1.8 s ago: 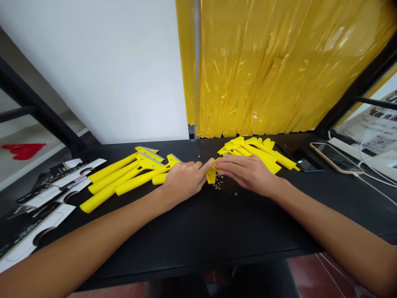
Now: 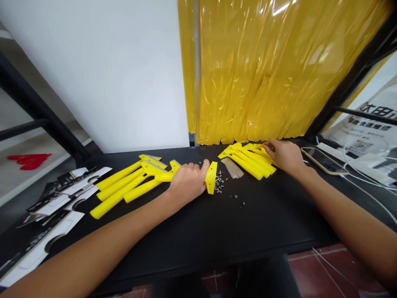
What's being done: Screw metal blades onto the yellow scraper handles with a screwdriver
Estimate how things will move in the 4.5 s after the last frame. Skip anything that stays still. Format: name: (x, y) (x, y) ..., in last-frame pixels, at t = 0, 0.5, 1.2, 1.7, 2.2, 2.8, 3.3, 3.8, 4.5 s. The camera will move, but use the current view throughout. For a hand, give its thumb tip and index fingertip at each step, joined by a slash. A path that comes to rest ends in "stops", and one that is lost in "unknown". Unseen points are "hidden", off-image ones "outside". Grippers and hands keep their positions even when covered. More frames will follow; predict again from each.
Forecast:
yellow scraper handle: (191, 178) (202, 162) (255, 153) hidden hidden hidden hidden hidden hidden
yellow scraper handle: (153, 183) (153, 183) (153, 183) (153, 183) (153, 183) (163, 174) (189, 196) (191, 198) (186, 201)
small dark-handled screwdriver: hidden hidden hidden hidden (260, 131) (240, 154) (236, 160) (231, 166) (233, 185)
yellow plastic clamp plate: (176, 166) (176, 166) (176, 166) (176, 166) (181, 164) (186, 161) (200, 167) (200, 167) (209, 174)
metal scraper blade: (178, 163) (178, 163) (178, 163) (178, 163) (183, 160) (189, 157) (201, 163) (202, 162) (211, 170)
left hand: (201, 179)/(206, 164) (205, 154)/(215, 152) (249, 219)/(251, 212) (236, 188)/(232, 188) (207, 167)/(203, 158) (184, 170)/(177, 154) (203, 172)/(206, 183) (206, 174)/(206, 188) (210, 182)/(208, 198)
right hand: (265, 148)/(265, 147) (248, 164)/(243, 161) (257, 154)/(262, 152) (253, 155)/(259, 153) (253, 131)/(248, 126) (236, 159)/(230, 155) (242, 157)/(234, 160) (233, 167)/(227, 169) (230, 194)/(228, 189)

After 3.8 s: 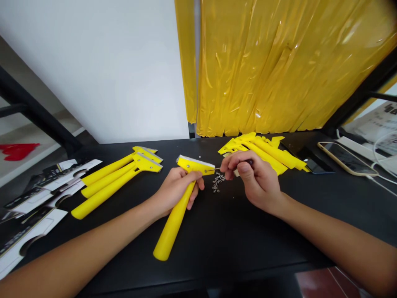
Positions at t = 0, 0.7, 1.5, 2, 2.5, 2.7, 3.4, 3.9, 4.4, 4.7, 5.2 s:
yellow scraper handle: (182, 204) (176, 208) (174, 215) (172, 209) (178, 209) (180, 208) (196, 198) (196, 203) (195, 203) stops
small dark-handled screwdriver: (236, 166) (238, 193) (241, 193) (233, 179) (238, 177) (236, 164) (243, 157) (244, 158) (239, 154) stops
yellow plastic clamp plate: (195, 166) (206, 176) (210, 190) (206, 185) (208, 182) (206, 174) (208, 163) stops
metal scraper blade: (197, 161) (208, 171) (213, 185) (208, 179) (210, 176) (207, 169) (210, 157) stops
left hand: (204, 172)/(203, 188) (208, 182)/(206, 201) (212, 197)/(207, 216) (211, 195)/(205, 211) (209, 185)/(206, 203) (210, 181)/(207, 199) (214, 166)/(208, 182) (214, 167)/(210, 183) (212, 167)/(206, 184) stops
right hand: (238, 167)/(230, 168) (232, 205)/(230, 200) (247, 204)/(237, 213) (251, 176)/(241, 177) (249, 170)/(239, 174) (245, 158)/(235, 162) (255, 147)/(248, 150) (249, 151)/(251, 151) (245, 155)/(239, 144) (242, 155)/(240, 149) (250, 148)/(241, 146)

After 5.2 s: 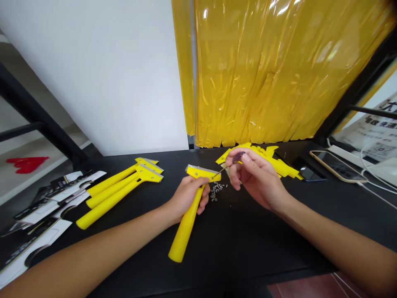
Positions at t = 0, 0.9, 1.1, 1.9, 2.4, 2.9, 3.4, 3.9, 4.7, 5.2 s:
yellow scraper handle: (192, 210) (191, 209) (193, 211) (194, 214) (193, 219) (198, 236) (205, 242) (203, 234) stops
small dark-handled screwdriver: (231, 163) (229, 163) (232, 164) (227, 169) (236, 183) (242, 201) (241, 181) (221, 171) (224, 165) (227, 171)
yellow plastic clamp plate: (203, 174) (204, 174) (206, 175) (210, 180) (221, 192) (241, 233) (233, 209) (226, 196) (220, 192) (220, 192)
metal scraper blade: (204, 169) (205, 169) (207, 170) (211, 175) (222, 186) (249, 231) (236, 204) (228, 190) (221, 185) (221, 186)
left hand: (210, 177)/(204, 191) (213, 178)/(207, 189) (214, 180)/(207, 187) (214, 178)/(216, 183) (221, 189)/(224, 200) (236, 221)/(235, 237) (232, 209)/(234, 203) (228, 198)/(224, 198) (223, 193)/(218, 194) (224, 195)/(219, 194)
right hand: (240, 158)/(233, 156) (237, 161)/(230, 159) (238, 158)/(231, 159) (237, 168)/(226, 166) (235, 191)/(239, 182) (250, 199)/(240, 216) (265, 154)/(252, 188) (240, 140)/(227, 176) (242, 133)/(231, 165) (241, 141)/(235, 173)

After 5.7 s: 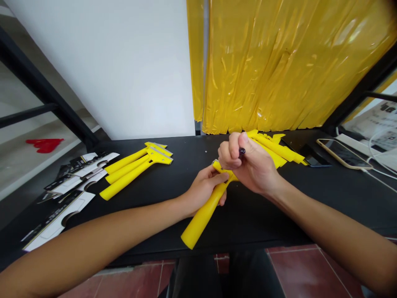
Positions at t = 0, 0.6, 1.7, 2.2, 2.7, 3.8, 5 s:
yellow scraper handle: (210, 204) (213, 208) (212, 200) (212, 200) (215, 200) (210, 194) (196, 167)
small dark-handled screwdriver: (237, 157) (242, 148) (243, 146) (241, 147) (241, 145) (239, 141) hidden
yellow plastic clamp plate: (228, 172) (238, 180) (232, 172) (231, 171) (230, 169) (228, 167) (222, 163)
metal scraper blade: (234, 170) (240, 174) (233, 166) (232, 166) (232, 163) (229, 162) (225, 162)
left hand: (232, 174)/(230, 176) (238, 182)/(234, 178) (231, 169)/(229, 168) (229, 172)/(228, 167) (228, 171)/(226, 169) (225, 169)/(222, 167) (213, 168)/(220, 166)
right hand: (247, 128)/(239, 157) (254, 122)/(241, 145) (263, 115)/(247, 141) (255, 124)/(243, 145) (251, 127)/(242, 146) (252, 122)/(239, 139) (225, 180)/(216, 146)

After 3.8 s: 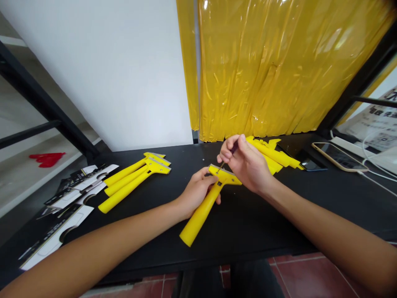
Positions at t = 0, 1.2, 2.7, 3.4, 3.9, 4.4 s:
yellow scraper handle: (208, 204) (194, 176) (193, 177) (193, 178) (195, 179) (191, 176)
yellow plastic clamp plate: (225, 175) (219, 172) (274, 136) hidden hidden hidden
metal scraper blade: (226, 171) (222, 170) (220, 170) (220, 172) (224, 175) (235, 167)
left hand: (221, 178)/(219, 175) (211, 176)/(218, 174) (209, 175)/(215, 173) (208, 175)/(215, 171) (208, 177)/(219, 171) (206, 174)/(215, 168)
right hand: (243, 133)/(232, 149) (222, 189)/(213, 155) (267, 141)/(273, 135) (240, 161)/(235, 144) (227, 189)/(216, 162) (239, 177)/(225, 160)

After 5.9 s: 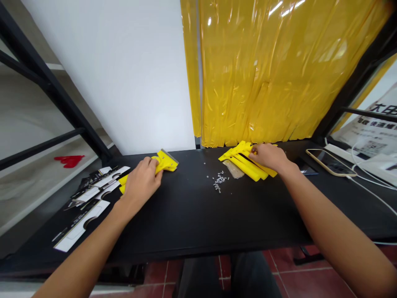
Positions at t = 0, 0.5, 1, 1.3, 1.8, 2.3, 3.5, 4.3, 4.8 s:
yellow scraper handle: (146, 175) (187, 184) (189, 195) (189, 195) (188, 197) (188, 198) (187, 206) (190, 205) (194, 204)
small dark-handled screwdriver: (254, 151) (244, 142) (224, 158) (223, 161) (221, 163) (221, 165) (223, 166) (220, 163) (220, 164)
left hand: (162, 169)/(160, 167) (203, 161)/(199, 174) (208, 172)/(203, 185) (208, 173)/(203, 185) (208, 173)/(203, 186) (207, 173)/(204, 186) (213, 184)/(206, 197) (212, 179)/(209, 194) (210, 176)/(210, 190)
right hand: (251, 153)/(254, 153) (246, 136)/(238, 139) (226, 157)/(221, 162) (224, 159)/(220, 164) (223, 162)/(218, 166) (222, 165)/(217, 168) (230, 145)/(224, 175) (230, 142)/(221, 163) (231, 142)/(222, 167)

